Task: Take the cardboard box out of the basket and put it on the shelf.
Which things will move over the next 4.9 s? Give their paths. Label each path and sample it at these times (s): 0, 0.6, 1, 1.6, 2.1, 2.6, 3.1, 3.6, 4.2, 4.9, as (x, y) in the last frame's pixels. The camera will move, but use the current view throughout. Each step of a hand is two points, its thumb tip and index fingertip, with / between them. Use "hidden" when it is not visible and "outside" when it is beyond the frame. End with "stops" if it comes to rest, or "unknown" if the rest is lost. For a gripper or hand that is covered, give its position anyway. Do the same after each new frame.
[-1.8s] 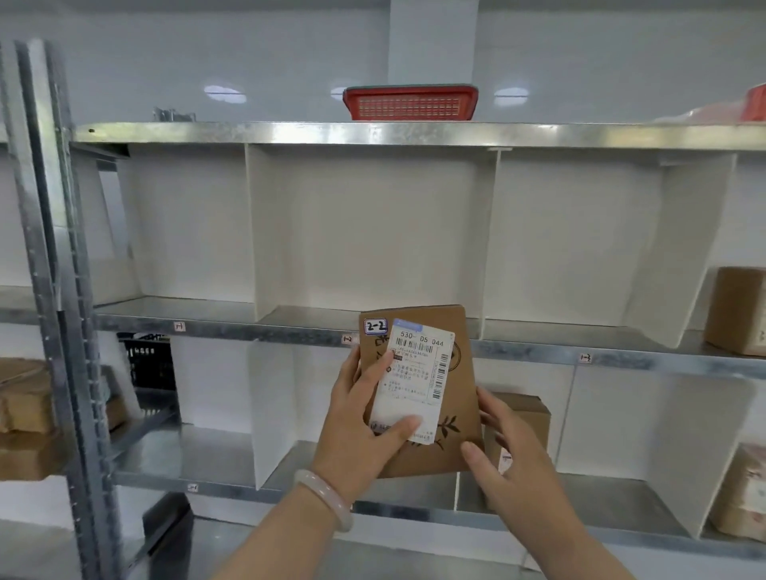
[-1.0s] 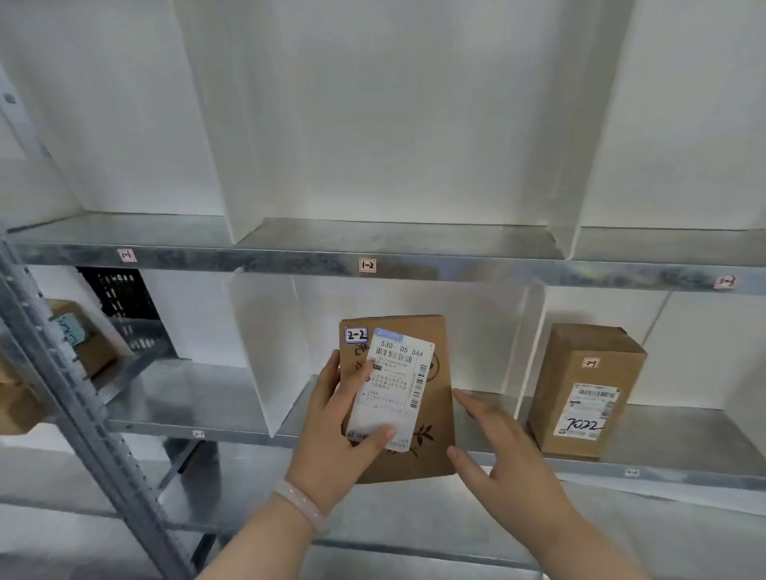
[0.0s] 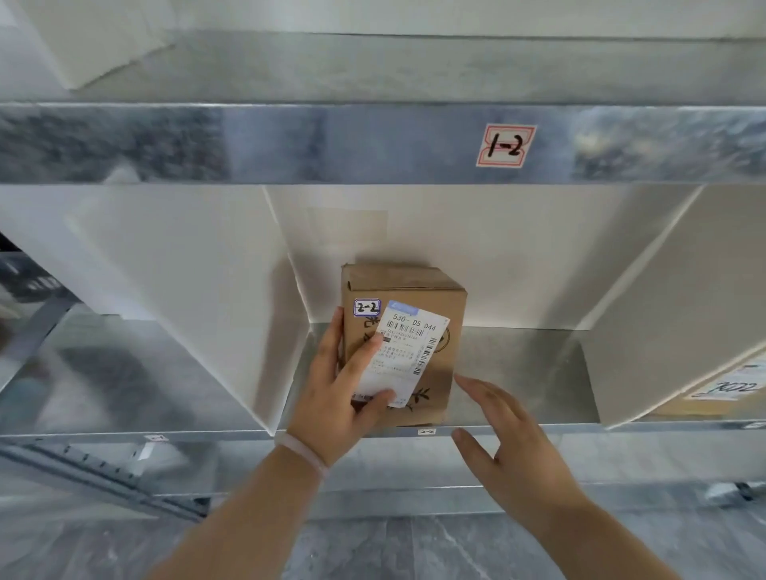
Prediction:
leaf-printed cardboard box labeled 2-2: (401, 347) (382, 348) (380, 330) stops
left hand: (391, 382)/(373, 327) (372, 394)/(345, 342) (367, 440)/(339, 381) unknown
right hand: (453, 431)/(454, 376) (434, 443)/(437, 382) (430, 486)/(429, 420) unknown

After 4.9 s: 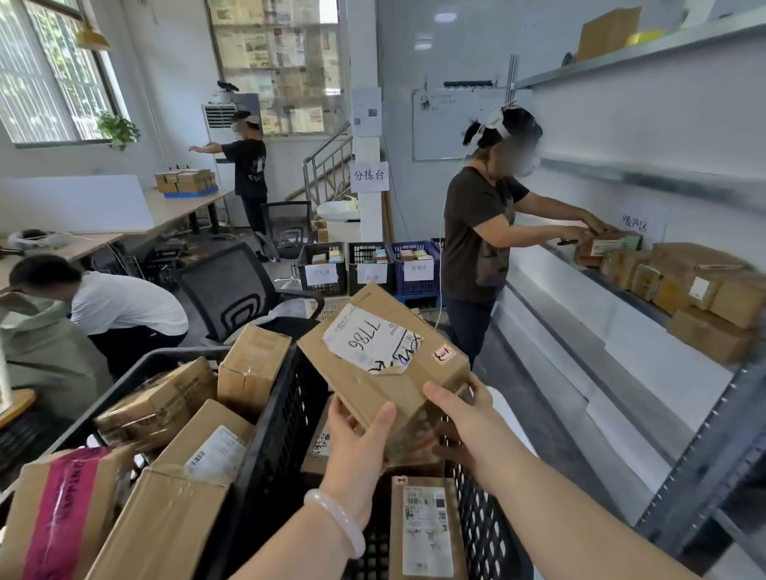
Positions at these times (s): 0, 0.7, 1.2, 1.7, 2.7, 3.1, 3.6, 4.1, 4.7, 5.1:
cardboard box marked 7786, labeled 1-3: (385, 365) (398, 432) (582, 339) hidden hidden hidden hidden hidden hidden hidden
left hand: (393, 404)/(343, 379) (388, 413)/(389, 364) (556, 332)/(522, 279) unknown
right hand: (421, 388)/(450, 365) (423, 371)/(435, 329) (617, 376)/(715, 320) unknown

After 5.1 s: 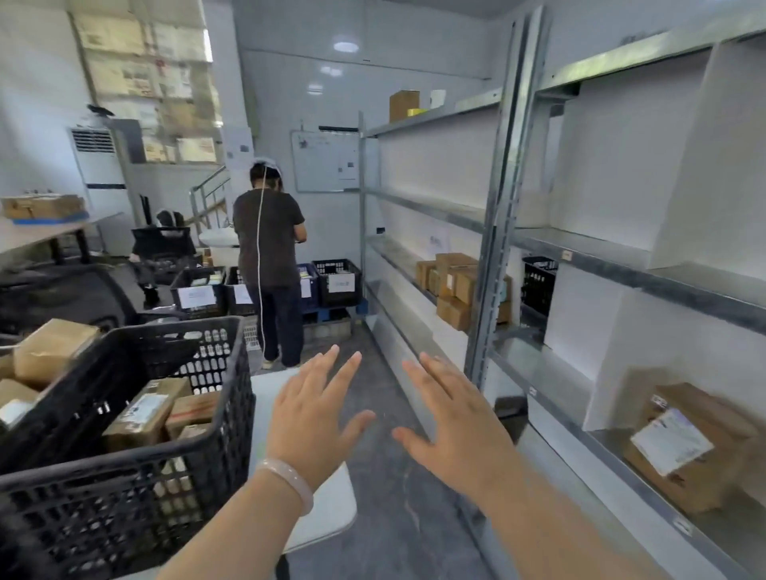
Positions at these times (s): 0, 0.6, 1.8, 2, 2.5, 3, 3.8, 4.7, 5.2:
narrow taped cardboard box labeled 1-2: (147, 411) (147, 411) (157, 400) (166, 408) (157, 386) (157, 291) (402, 255) (710, 238) (734, 210)
left hand: (370, 413)/(353, 356) (177, 416)/(160, 378) (164, 407)/(148, 396) (166, 412)/(142, 398) (158, 391)/(150, 385) (166, 310)/(146, 287) (417, 307)/(396, 251) (709, 304)/(686, 238) (735, 259)/(723, 204)
right hand: (392, 426)/(404, 354) (193, 399)/(201, 350) (171, 381)/(182, 357) (172, 379)/(184, 356) (168, 375)/(178, 352) (165, 328)/(180, 289) (421, 309)/(443, 259) (720, 321)/outside (744, 287)/outside

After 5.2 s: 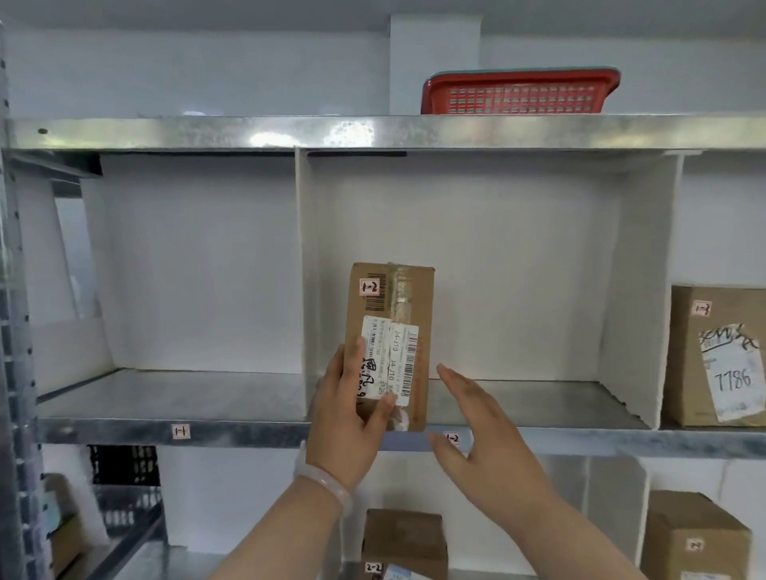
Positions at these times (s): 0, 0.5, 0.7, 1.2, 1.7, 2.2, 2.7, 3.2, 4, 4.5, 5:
left hand: (389, 391)/(358, 334) (378, 392)/(350, 336) (382, 391)/(349, 335) outside/(245, 507) unknown
right hand: (428, 433)/(437, 369) (406, 425)/(409, 369) (406, 429)/(412, 374) outside/(316, 506) unknown

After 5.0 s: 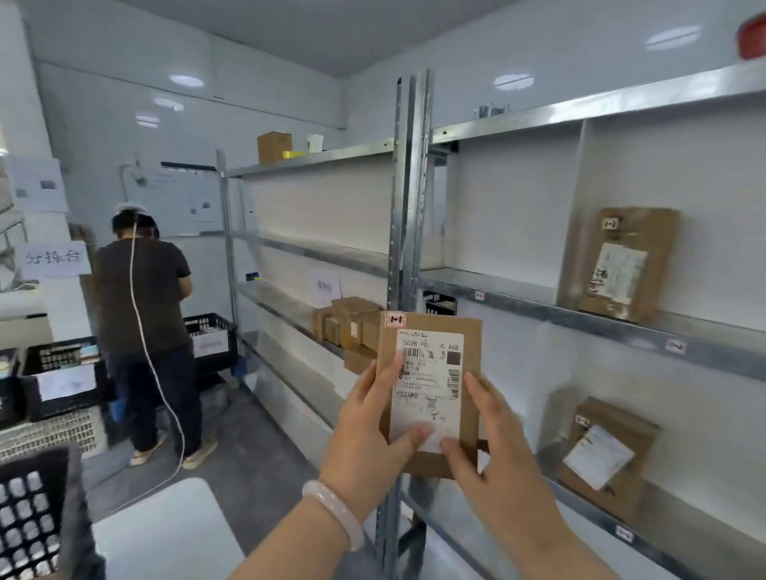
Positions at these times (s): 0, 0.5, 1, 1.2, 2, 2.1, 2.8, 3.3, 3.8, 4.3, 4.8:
cardboard box with white label, labeled 1-1: (427, 393) (548, 372) (508, 320) (483, 295) (460, 249) (459, 250) (451, 253) stops
left hand: (428, 424)/(403, 352) (546, 399)/(531, 334) (505, 338)/(492, 288) (478, 311)/(466, 266) (456, 263)/(444, 229) (454, 263)/(442, 229) (441, 266)/(431, 232) (432, 265)/(420, 235) (367, 324)/(356, 299) (249, 456)/(219, 423) outside
right hand: (439, 444)/(467, 374) (562, 415)/(596, 357) (512, 351)/(537, 305) (487, 320)/(507, 279) (472, 285)/(473, 257) (470, 284)/(471, 257) (446, 277)/(448, 253) (437, 276)/(443, 255) (382, 335)/(380, 302) (279, 429)/(261, 380) (57, 564)/(36, 500)

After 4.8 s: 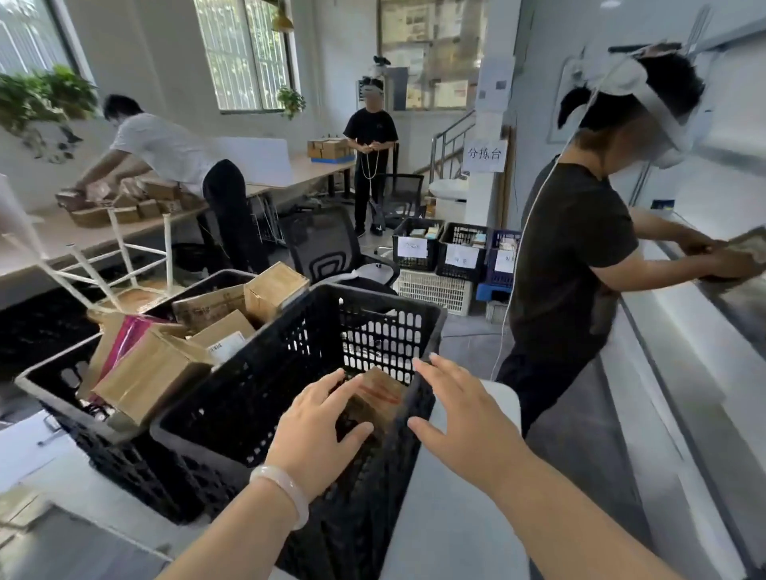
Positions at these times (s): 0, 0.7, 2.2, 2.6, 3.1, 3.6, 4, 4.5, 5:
small red-striped cardboard box labeled 2-1: (378, 398) (369, 386) (359, 291) (480, 325) outside hidden hidden outside outside
left hand: (370, 420)/(360, 369) (356, 381)/(356, 358) (318, 264)/(318, 257) (452, 335)/(440, 274) outside unknown
right hand: (408, 414)/(413, 354) (359, 383)/(372, 370) (386, 307)/(402, 303) (473, 348)/(506, 355) outside unknown

